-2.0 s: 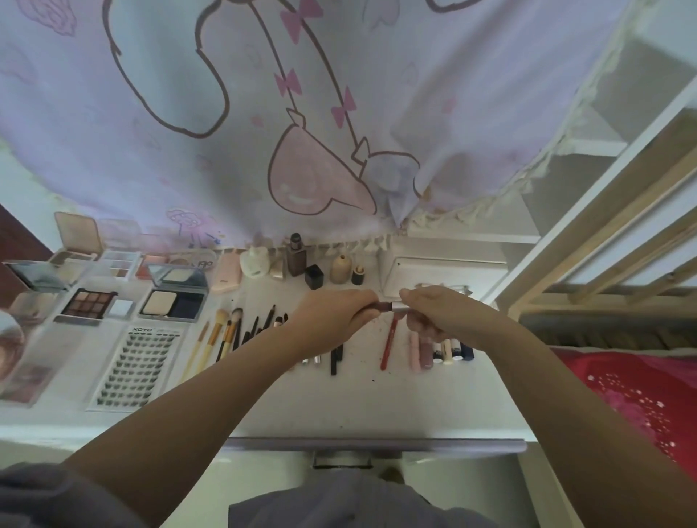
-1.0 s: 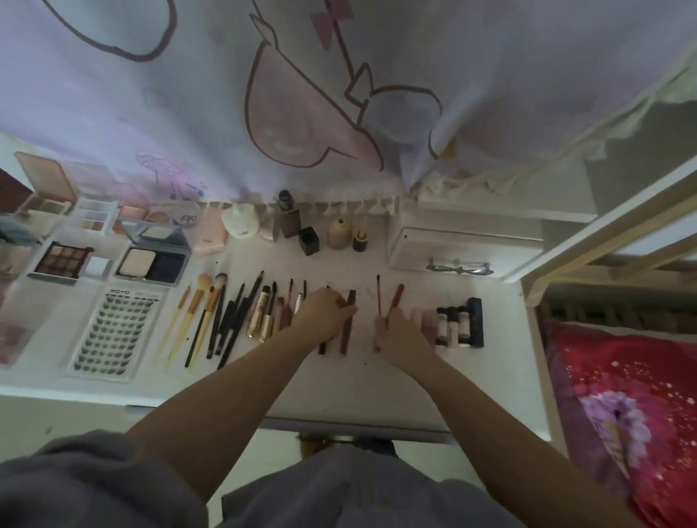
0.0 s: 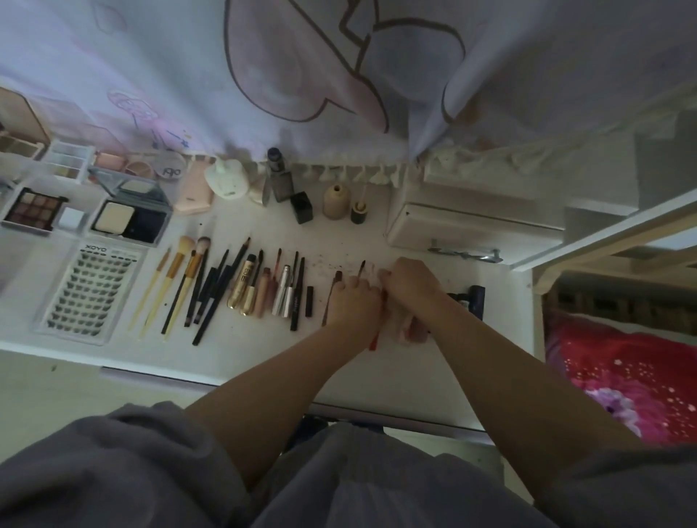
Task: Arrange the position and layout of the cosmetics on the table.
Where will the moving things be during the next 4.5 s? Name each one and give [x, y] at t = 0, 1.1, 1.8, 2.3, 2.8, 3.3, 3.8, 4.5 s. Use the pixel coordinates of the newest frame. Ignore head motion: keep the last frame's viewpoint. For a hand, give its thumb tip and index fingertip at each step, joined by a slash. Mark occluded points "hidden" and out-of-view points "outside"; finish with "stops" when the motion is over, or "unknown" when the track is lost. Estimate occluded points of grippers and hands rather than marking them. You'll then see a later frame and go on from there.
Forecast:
red lip liner pencil: [377, 330] [382, 318] [336, 314] [368, 310] [363, 322] stops
slim pink and silver lipstick: hidden hidden hidden hidden hidden [362, 255] [377, 291] [365, 280]
left hand: [378, 299]/[369, 286] [379, 309]/[383, 308] [346, 283]/[343, 297] [376, 274]/[355, 280] [360, 266]/[349, 256] [361, 253]/[360, 244] [379, 293]/[367, 285] [364, 285]/[364, 293]
right hand: [384, 270]/[392, 284] [372, 293]/[377, 329] [387, 294]/[386, 299] [380, 295]/[386, 303] [396, 272]/[394, 265] [378, 250]/[374, 266] [378, 288]/[385, 315] [437, 306]/[433, 312]

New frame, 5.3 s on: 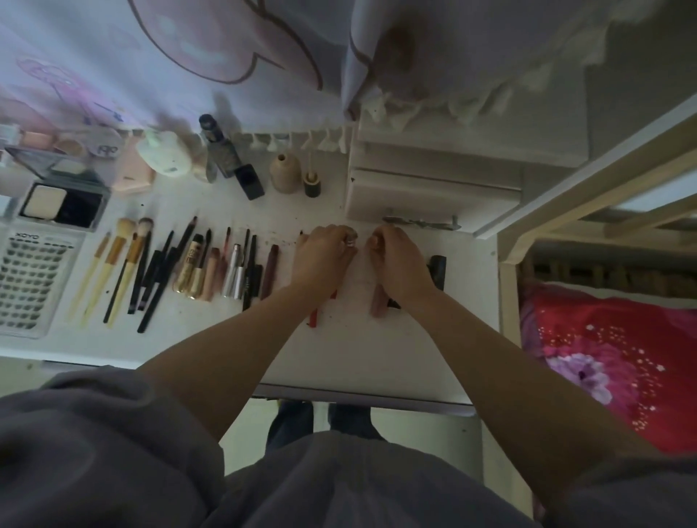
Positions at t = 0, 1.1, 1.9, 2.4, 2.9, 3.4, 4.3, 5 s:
dusty pink lip gloss bottle: [379, 300] [368, 275] [314, 273] [320, 268] [316, 272] [316, 275] [358, 273] [342, 273]
pink applicator cap: hidden hidden [333, 275] [344, 272] [339, 275] [341, 275] [390, 266] [364, 272]
left hand: [351, 241]/[352, 233] [358, 278]/[353, 265] [318, 274]/[317, 273] [318, 271]/[317, 266] [317, 272]/[319, 271] [324, 265]/[312, 301] [361, 275]/[354, 270] [345, 303]/[330, 298]
right hand: [372, 239]/[373, 239] [369, 238]/[376, 281] [326, 261]/[324, 272] [339, 243]/[336, 281] [328, 270]/[328, 263] [344, 275]/[334, 265] [374, 270]/[382, 267] [421, 260]/[411, 252]

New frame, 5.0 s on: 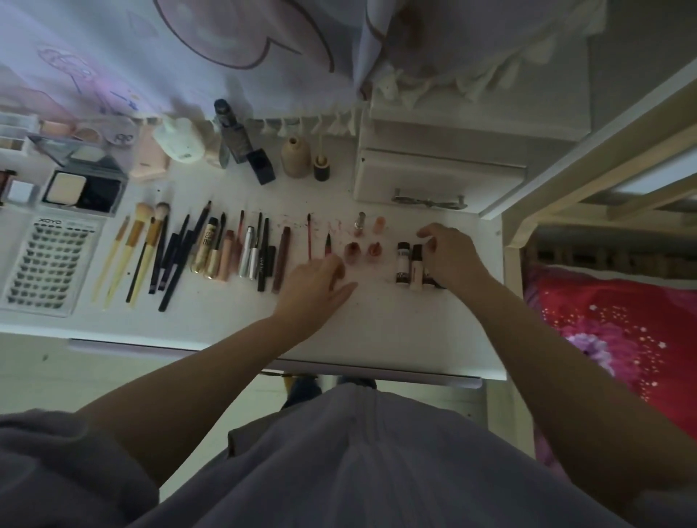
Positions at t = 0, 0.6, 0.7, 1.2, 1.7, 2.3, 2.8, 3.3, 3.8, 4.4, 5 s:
mini pale pink lip tint bottle: [403, 263] [398, 270] [402, 270] [392, 286] [378, 319] [373, 328] [348, 290] [345, 278] [343, 284] stops
small dark applicator cap with white band: hidden hidden hidden hidden [394, 325] [391, 331] [400, 288] [370, 277] [363, 286] stops
mini beige lip tint bottle: [417, 271] [417, 271] [417, 271] [417, 271] [417, 271] [417, 271] [417, 271] [417, 271] [417, 271] [406, 297] [437, 326]
left hand: [356, 280]/[342, 277] [399, 275]/[383, 274] [388, 278]/[378, 272] [397, 293]/[396, 280] [381, 323]/[373, 324] [377, 328]/[367, 334] [353, 294]/[349, 283] [349, 281]/[343, 274] [339, 291]/[325, 282] [401, 304]/[383, 306] [417, 310]/[412, 312]
right hand: [428, 239]/[419, 232] [392, 245]/[404, 257] [393, 241]/[415, 266] [401, 279]/[399, 285] [386, 316]/[386, 327] [385, 325]/[390, 332] [407, 292]/[396, 290] [363, 277]/[368, 270] [383, 287]/[382, 276] [387, 278]/[396, 269] [426, 289]/[424, 294]

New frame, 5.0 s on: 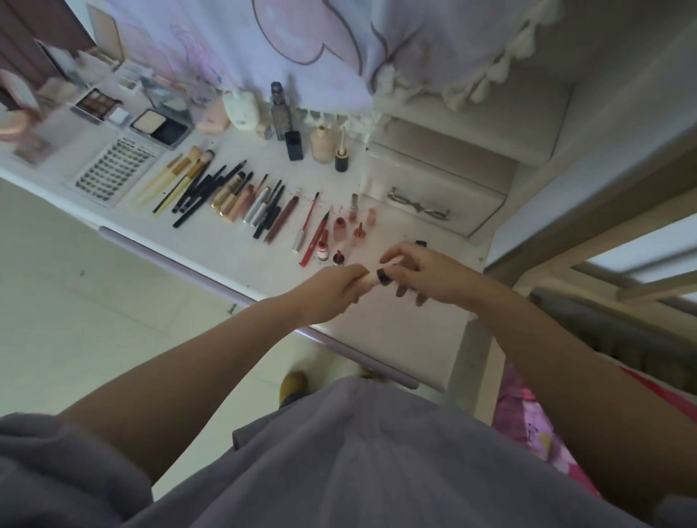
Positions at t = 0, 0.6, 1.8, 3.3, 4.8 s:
mini beige lip tint bottle: [370, 280] [376, 283] [397, 234] [402, 240] [402, 240]
small black applicator cap: [384, 275] [393, 278] [425, 236] [413, 239] [413, 239]
left hand: [370, 282]/[369, 286] [375, 284]/[373, 289] [398, 234]/[396, 230] [366, 282]/[360, 266] [393, 257]/[386, 268]
right hand: [383, 264]/[381, 270] [392, 273]/[388, 275] [425, 242]/[422, 231] [391, 253]/[395, 238] [399, 250]/[397, 257]

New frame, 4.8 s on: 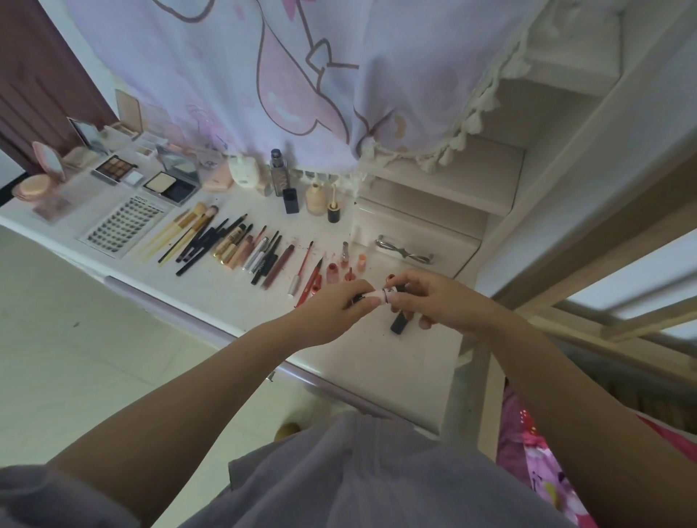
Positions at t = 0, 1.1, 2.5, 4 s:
mini pale pink lip tint bottle: [376, 297] [354, 313] [357, 307] [357, 307]
small dark applicator cap with white band: [391, 294] [409, 310] [374, 306] [374, 306]
black rectangular lipstick: [401, 320] [401, 320] [404, 340] [382, 336]
left hand: [380, 297]/[374, 307] [359, 310]/[353, 314] [399, 346]/[383, 343] [394, 336]/[395, 327]
right hand: [385, 291]/[384, 297] [408, 312]/[404, 317] [404, 321]/[417, 322] [419, 327]/[419, 319]

